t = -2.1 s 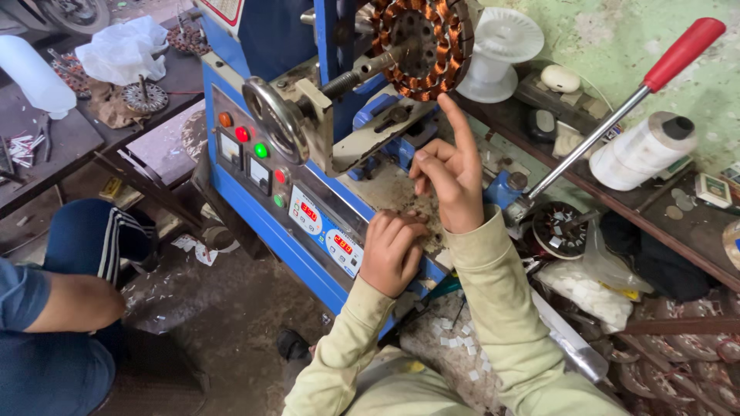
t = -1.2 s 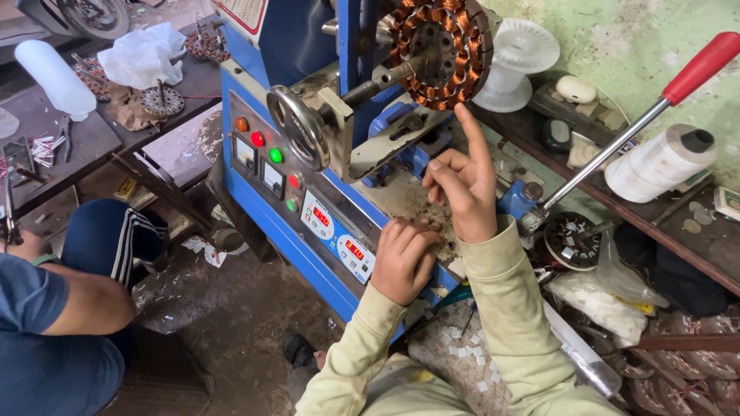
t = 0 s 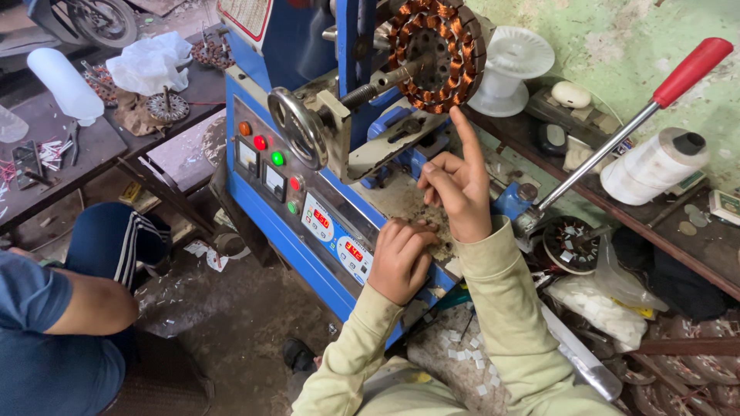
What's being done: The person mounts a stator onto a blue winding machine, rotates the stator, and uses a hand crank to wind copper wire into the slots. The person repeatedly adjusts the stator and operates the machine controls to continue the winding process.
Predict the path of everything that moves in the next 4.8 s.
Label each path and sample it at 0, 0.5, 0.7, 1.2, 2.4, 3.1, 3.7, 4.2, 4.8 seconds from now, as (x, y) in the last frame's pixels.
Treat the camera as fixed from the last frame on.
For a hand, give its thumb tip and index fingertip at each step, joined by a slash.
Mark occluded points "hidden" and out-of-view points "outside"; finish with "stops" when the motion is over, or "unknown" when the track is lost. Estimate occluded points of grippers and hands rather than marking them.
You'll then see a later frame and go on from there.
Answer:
fully wound copper stator: (435, 55) (443, 51) (447, 50) (446, 50) (474, 17) (445, 30) (445, 30) (504, 49) (493, 52)
steel lever with red handle: (656, 104) (656, 104) (656, 104) (656, 104) (656, 104) (654, 105) (483, 363) (471, 344) (471, 344)
left hand: (428, 251)/(433, 240) (430, 250)/(436, 238) (431, 249)/(436, 238) (430, 248)/(436, 236) (316, 177)/(296, 153) (314, 55)/(313, 36) (392, 54)/(400, 32) (437, 79)/(440, 64) (434, 104)/(447, 77)
right hand: (428, 169)/(456, 110) (429, 168)/(457, 108) (430, 167)/(458, 109) (429, 166)/(458, 108) (433, 162)/(464, 103) outside/(729, 37) (458, 413)/(437, 387) (544, 190)/(531, 168) (619, 60)/(602, 13)

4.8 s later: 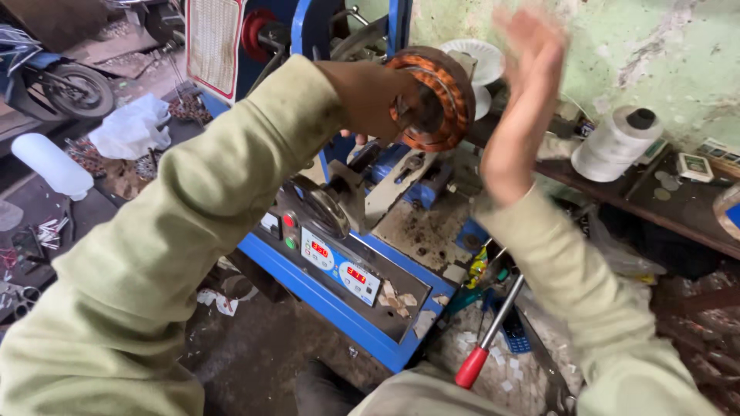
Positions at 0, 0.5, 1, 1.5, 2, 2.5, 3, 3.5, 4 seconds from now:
fully wound copper stator: (428, 99) (445, 92) (436, 101) (407, 137) (398, 143) (363, 115) (375, 98) (383, 99) (381, 104)
left hand: (395, 137)/(404, 109) (405, 132)/(387, 128) (400, 123)/(374, 106) (418, 159)/(399, 125) (287, 216)/(304, 212) (284, 242)/(336, 238) (250, 197)/(285, 185) (247, 203)/(273, 185) (249, 205)/(278, 180)
right hand: (543, 77)/(522, 36) (579, 72)/(570, 26) (582, 37)/(564, 8) (425, 115)/(441, 95) (414, 123)/(434, 101) (400, 111)/(422, 84) (410, 105)/(430, 83) stops

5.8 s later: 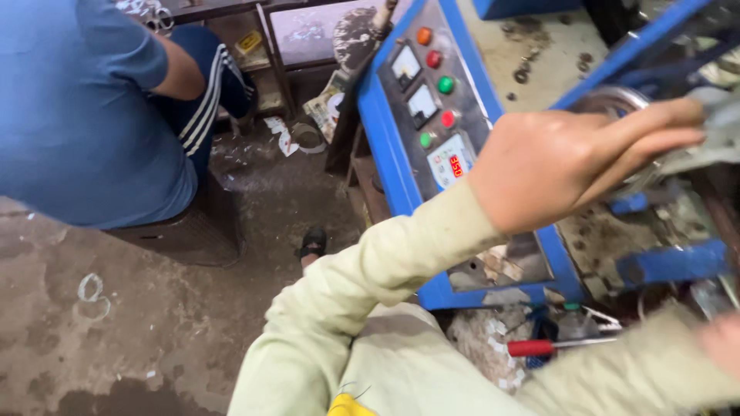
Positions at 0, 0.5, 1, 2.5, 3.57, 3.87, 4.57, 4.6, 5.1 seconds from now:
fully wound copper stator: hidden hidden (395, 42) outside stops
partly wound stator with white slot liners: hidden hidden hidden outside outside outside outside outside (307, 98)
left hand: (634, 152)/(662, 113) (404, 125)/(425, 118) outside outside outside outside outside outside (299, 98)/(302, 90)

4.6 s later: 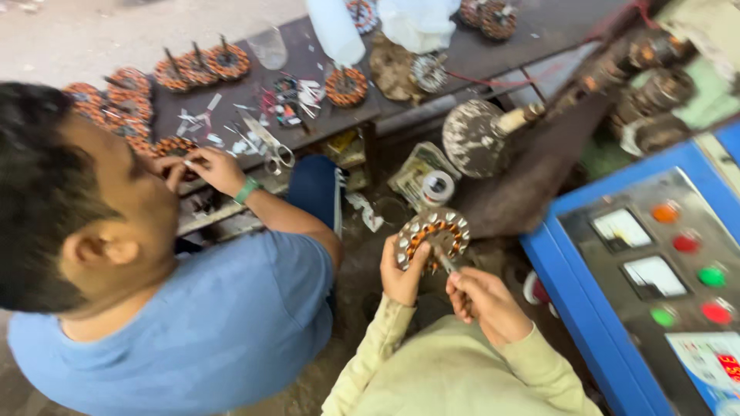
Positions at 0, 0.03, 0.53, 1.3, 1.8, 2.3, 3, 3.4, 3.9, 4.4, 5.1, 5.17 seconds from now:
partly wound stator with white slot liners: (432, 240) (441, 254) outside outside hidden hidden outside outside outside outside outside outside
left hand: (423, 248)/(411, 235) (432, 261)/(421, 249) outside outside outside outside outside outside unknown
right hand: (457, 274)/(454, 290) (466, 291)/(463, 308) outside unknown

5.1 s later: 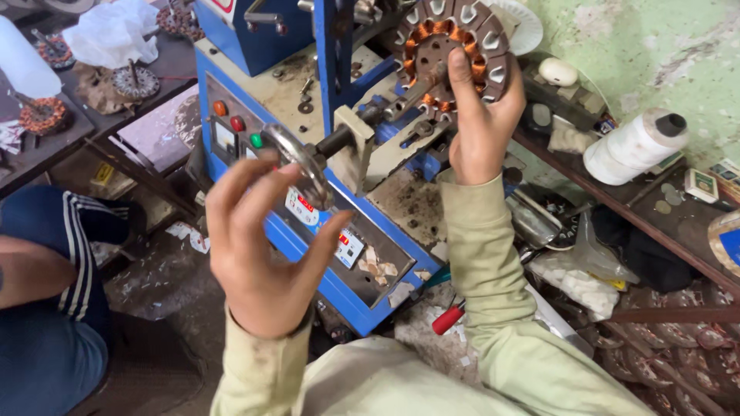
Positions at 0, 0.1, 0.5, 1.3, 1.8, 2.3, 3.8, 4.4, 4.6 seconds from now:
partly wound stator with white slot liners: (451, 55) (451, 58) (449, 61) (451, 76) (448, 64) (452, 65) (458, 68) (457, 62) (457, 68)
chrome handwheel with threaded screw: (298, 165) (298, 169) (294, 171) (293, 176) (293, 169) (297, 169) (310, 178) (302, 170) (309, 174)
left hand: (340, 206)/(284, 151) (350, 210)/(309, 150) (299, 190)/(240, 153) (299, 152)/(312, 173) (307, 212)/(299, 218) (295, 200)/(275, 127) (325, 176)/(303, 148) (261, 147)/(270, 143) (337, 150)/(316, 142)
right hand: (459, 58)/(475, 39) (457, 57)/(470, 42) (452, 60)/(467, 46) (450, 65)/(461, 58) (451, 63)/(468, 43) (454, 61)/(472, 44) stops

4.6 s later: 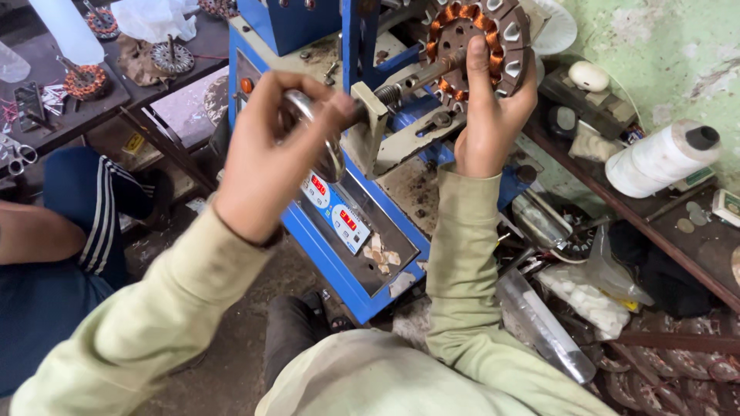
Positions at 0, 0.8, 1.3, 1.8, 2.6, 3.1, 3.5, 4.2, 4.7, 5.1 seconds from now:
partly wound stator with white slot liners: (475, 49) (475, 52) (472, 50) (480, 51) (480, 49) (479, 47) (481, 41) (484, 37) (491, 35) (492, 35)
chrome handwheel with threaded screw: (314, 133) (312, 133) (311, 129) (320, 129) (319, 129) (320, 120) (320, 120) (317, 121) (335, 120) (332, 132)
left hand: (343, 111)/(325, 104) (287, 138)/(272, 119) (335, 180)/(353, 134) (342, 168)/(345, 127) (340, 163)/(356, 146) (354, 155)/(336, 105) (354, 152)/(329, 76) (350, 154)/(338, 98) (366, 161)/(349, 72) (363, 152)/(342, 104)
right hand: (481, 44)/(498, 26) (474, 59)/(500, 47) (474, 80)/(531, 60) (500, 103)/(556, 81) (695, 109)/(726, 33) (521, 89)/(561, 47) (562, 122)/(553, 79) (584, 124)/(584, 71) (579, 78)/(609, 24) (496, 48)/(549, 12)

